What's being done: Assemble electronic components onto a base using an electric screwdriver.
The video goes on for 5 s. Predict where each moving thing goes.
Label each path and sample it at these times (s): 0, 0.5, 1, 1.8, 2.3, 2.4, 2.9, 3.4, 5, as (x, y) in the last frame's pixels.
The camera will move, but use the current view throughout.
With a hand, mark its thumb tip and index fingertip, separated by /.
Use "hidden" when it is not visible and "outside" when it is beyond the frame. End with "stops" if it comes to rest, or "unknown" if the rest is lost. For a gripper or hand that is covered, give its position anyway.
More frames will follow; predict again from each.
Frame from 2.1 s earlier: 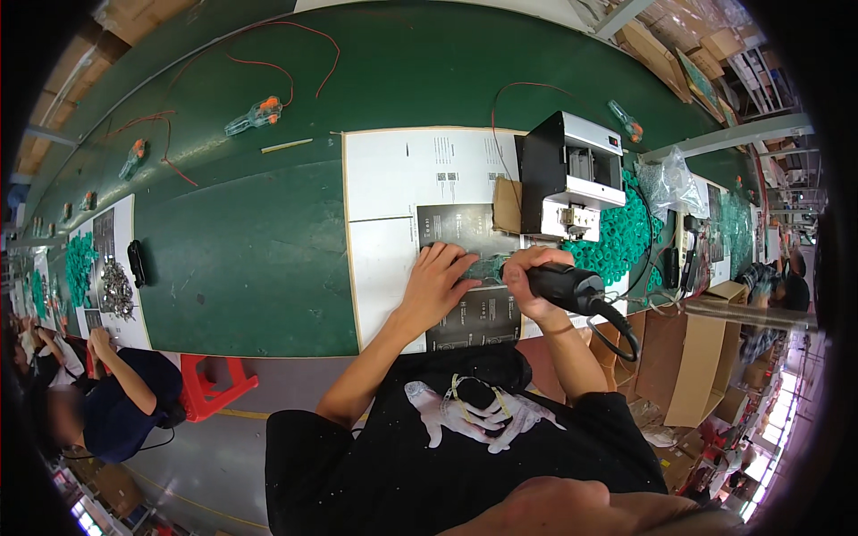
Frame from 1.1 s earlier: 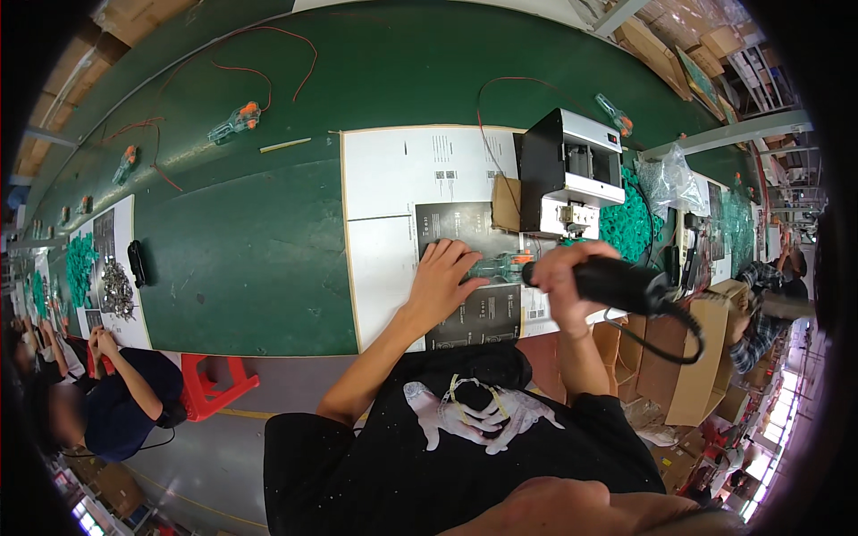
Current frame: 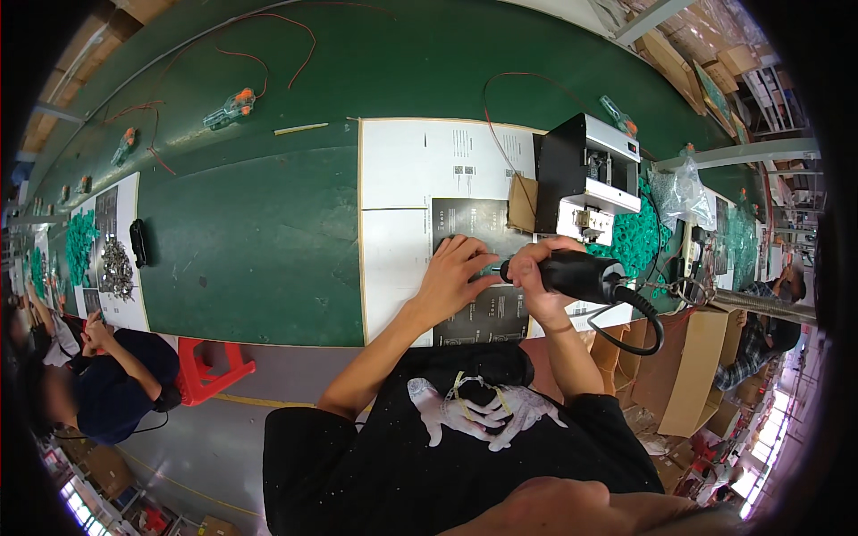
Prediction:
black electric screwdriver: (568, 275) (594, 282) (578, 278) (553, 295) (695, 275) (698, 257) (696, 292) (697, 327) (645, 341)
clear teal and orange assembly: (493, 267) (501, 269) (503, 270) (490, 270) (540, 283) (529, 266) (447, 51) (259, 108) (259, 108)
clear teal and orange assembly: (619, 117) (619, 117) (619, 117) (619, 117) (619, 117) (619, 117) (619, 117) (603, 113) (502, 274)
left hand: (495, 282)/(493, 259) (493, 279)/(495, 266) (500, 281)/(499, 262) (487, 281)/(493, 261) (511, 288)/(517, 262) (499, 273)/(503, 244) (412, 56)/(412, 40) (571, 114)/(580, 107) (527, 321)/(535, 307)
right hand: (518, 264)/(549, 239) (548, 265)/(578, 245) (529, 265)/(563, 244) (503, 274)/(530, 267) (694, 279)/(702, 235) (699, 248)/(705, 221) (686, 299)/(691, 252) (690, 351)/(699, 288) (630, 373)/(639, 302)

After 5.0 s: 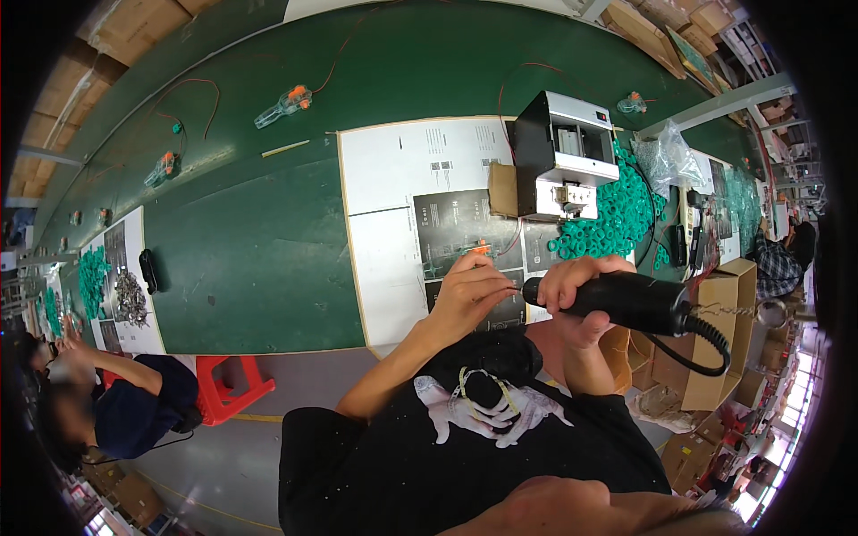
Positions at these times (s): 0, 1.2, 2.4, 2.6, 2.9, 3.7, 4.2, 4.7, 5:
black electric screwdriver: (614, 299) (533, 265) (560, 261) (543, 258) (543, 255) (637, 199) (526, 271) (502, 271) (517, 267)
clear teal and orange assembly: (473, 255) (449, 257) (469, 256) (462, 253) (464, 251) (477, 255) (436, 266) (430, 254) (459, 259)
left hand: (506, 300)/(511, 284) (437, 278)/(430, 253) (466, 273)/(462, 246) (464, 271)/(459, 244) (466, 269)/(460, 244) (471, 273)/(463, 248) (459, 278)/(452, 252) (455, 271)/(453, 246) (470, 272)/(468, 249)
right hand: (600, 335)/(603, 258) (482, 265)/(503, 237) (517, 251)/(544, 223) (496, 248)/(524, 228) (493, 249)/(520, 230) (605, 182)/(622, 168) (478, 263)/(503, 233) (452, 259)/(474, 239) (475, 253)/(494, 236)

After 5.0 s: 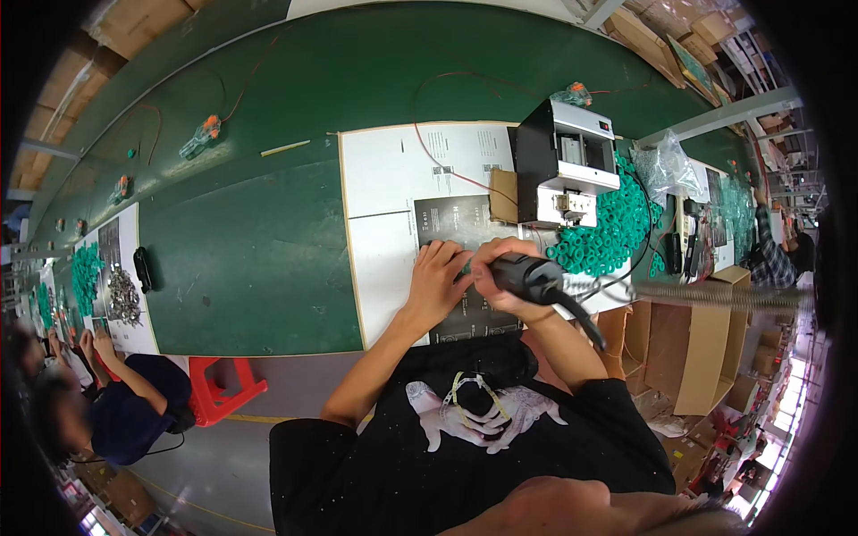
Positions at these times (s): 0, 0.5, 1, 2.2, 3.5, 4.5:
black electric screwdriver: (520, 276) (629, 247) (648, 267) (671, 309) (586, 270) (643, 239)
clear teal and orange assembly: (466, 269) (353, 93) (203, 136) stops
clear teal and orange assembly: (572, 95) (572, 95) (572, 95) (548, 85) (484, 268) (485, 266)
left hand: (471, 278)/(469, 256) (328, 122)/(311, 113) (511, 242)/(514, 223) (537, 88)/(533, 78) (466, 283)/(469, 258) (471, 283)/(466, 259)
right hand: (479, 261)/(499, 245) (606, 230)/(626, 214) (623, 256)/(646, 224) (633, 310)/(662, 273) (546, 263)/(569, 234) (610, 216)/(631, 202)

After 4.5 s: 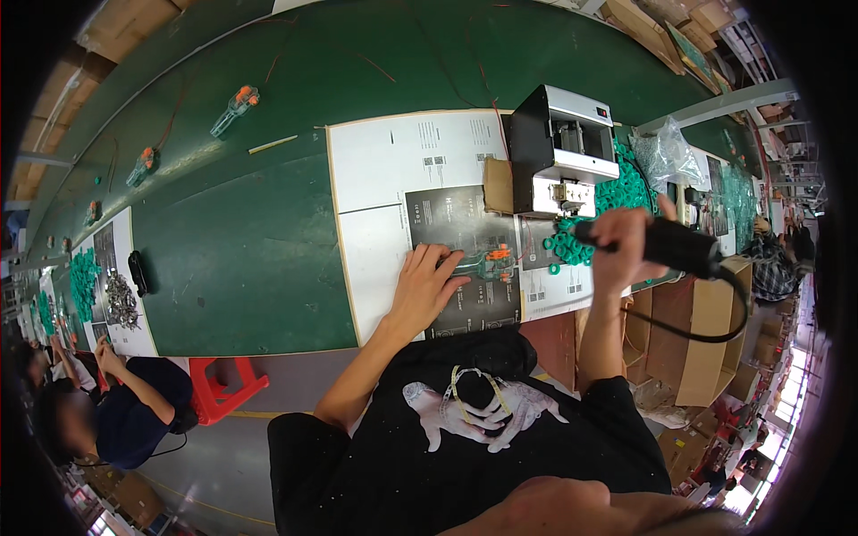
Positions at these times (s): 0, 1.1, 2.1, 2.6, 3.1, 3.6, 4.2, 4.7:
black electric screwdriver: (654, 241) (556, 277) (659, 211) (543, 283) (511, 288) (572, 253) (681, 221) (681, 221)
clear teal and orange assembly: (483, 263) (479, 255) (492, 267) (452, 272) (446, 269) (511, 289) (612, 315) (611, 314)
small green ring: hidden hidden hidden hidden hidden hidden (610, 295) (596, 311)
left hand: (467, 282)/(462, 255) (475, 275)/(473, 247) (480, 283)/(474, 255) (468, 284)/(460, 256) (460, 280)/(460, 254) (499, 292)/(495, 264) (564, 315)/(570, 280) (575, 312)/(562, 290)
right hand: (619, 215)/(642, 200) (504, 262)/(531, 244) (629, 190)/(648, 177) (489, 275)/(518, 242) (457, 272)/(479, 257) (507, 270)/(531, 226) (604, 302)/(619, 294) (599, 316)/(603, 306)

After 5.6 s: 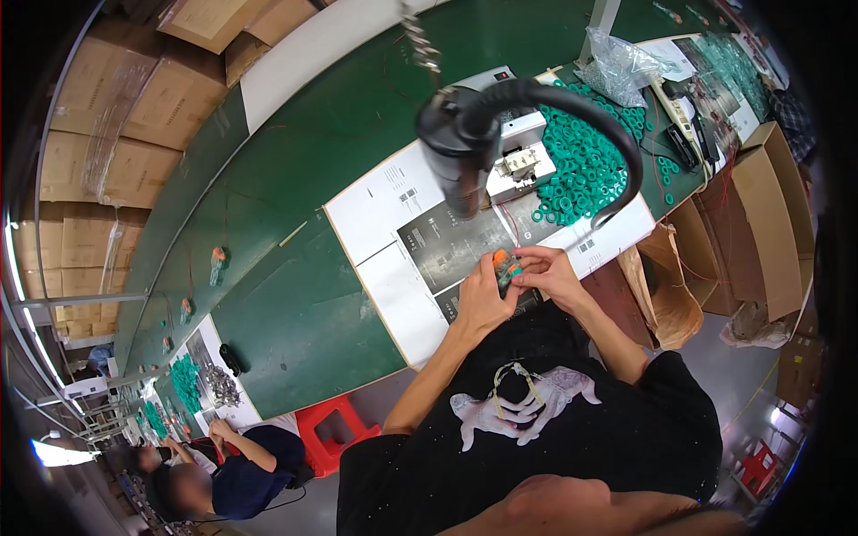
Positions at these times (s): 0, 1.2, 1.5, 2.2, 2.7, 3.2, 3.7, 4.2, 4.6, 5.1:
clear teal and orange assembly: (503, 271) (482, 281) (483, 284) (488, 284) (488, 281) (301, 212) (345, 131) (291, 170) stops
small green ring: (515, 271) (451, 253) (462, 257) hidden hidden hidden hidden hidden hidden hidden
left hand: (517, 281)/(497, 253) (462, 253)/(483, 257) (462, 253)/(496, 276) (477, 247)/(502, 284) (479, 246)/(497, 277) (306, 212)/(293, 203) (326, 152)/(326, 124) (244, 461)/(223, 437) outside outside
right hand: (517, 274)/(510, 253) (498, 254)/(489, 245) (493, 265)/(484, 252) (493, 267)/(480, 243) (493, 261)/(478, 242) (501, 244)/(492, 237) (498, 255)/(491, 249) (488, 254)/(481, 251) (491, 247)/(487, 240) (500, 231)/(499, 225)

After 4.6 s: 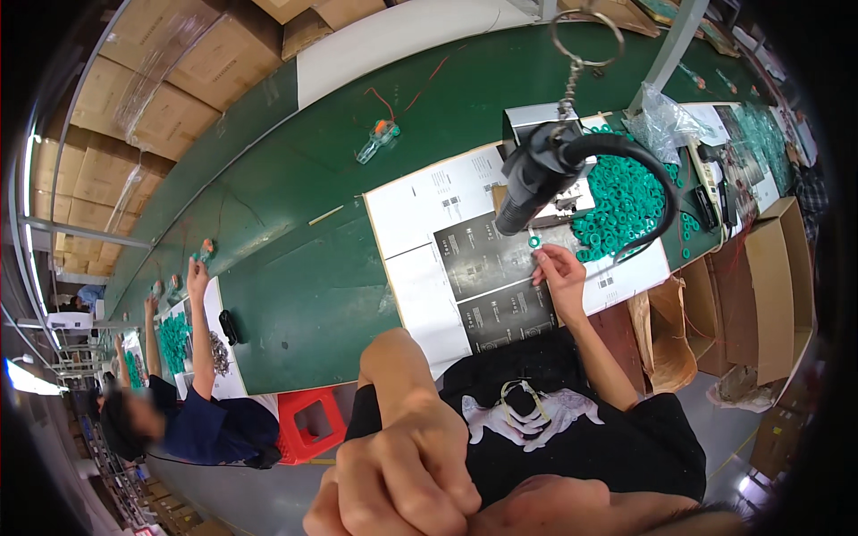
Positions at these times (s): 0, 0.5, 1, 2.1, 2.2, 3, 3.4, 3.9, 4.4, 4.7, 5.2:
left hand: outside outside/(398, 522) (400, 523)/(361, 535) (247, 317)/(224, 297) (246, 313)/(225, 292) (334, 225)/(348, 216) (339, 218)/(351, 219) (379, 263)/(382, 252) (348, 217)/(360, 213) (330, 215)/(340, 213) (275, 182)/(286, 205)
right hand: (541, 258)/(537, 252) (550, 246)/(550, 240) (563, 250)/(561, 245) (364, 214)/(368, 214) (361, 211)/(366, 211) (388, 217)/(396, 219) (386, 215)/(392, 214) (393, 219)/(400, 220) (388, 209)/(395, 210) (384, 214)/(390, 215) (369, 222)/(374, 223)

